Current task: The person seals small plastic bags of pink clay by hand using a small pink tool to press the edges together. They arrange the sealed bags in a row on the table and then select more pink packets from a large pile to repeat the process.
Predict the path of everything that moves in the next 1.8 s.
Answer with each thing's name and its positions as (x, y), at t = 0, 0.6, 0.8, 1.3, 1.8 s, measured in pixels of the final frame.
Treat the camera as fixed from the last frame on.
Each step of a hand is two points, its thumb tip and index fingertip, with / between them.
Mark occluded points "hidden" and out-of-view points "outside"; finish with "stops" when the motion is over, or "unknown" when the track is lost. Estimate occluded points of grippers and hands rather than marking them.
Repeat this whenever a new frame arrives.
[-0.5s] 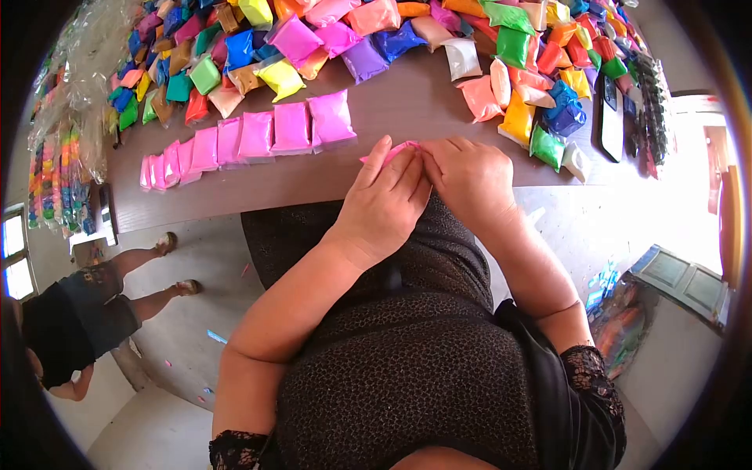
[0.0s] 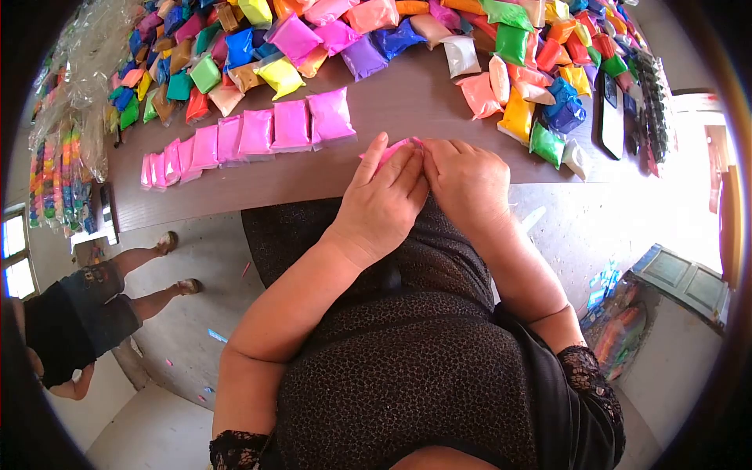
small pink sealing tool: (418, 143) (430, 145) (440, 163) (480, 191) (444, 179)
left hand: (418, 192)/(420, 172) (420, 193)/(423, 172) (410, 178)/(410, 164) (322, 223)/(312, 219) (408, 181)/(412, 161)
right hand: (431, 155)/(433, 147) (444, 160)/(447, 152) (449, 176)/(454, 168) (487, 199)/(492, 192) (459, 193)/(456, 177)

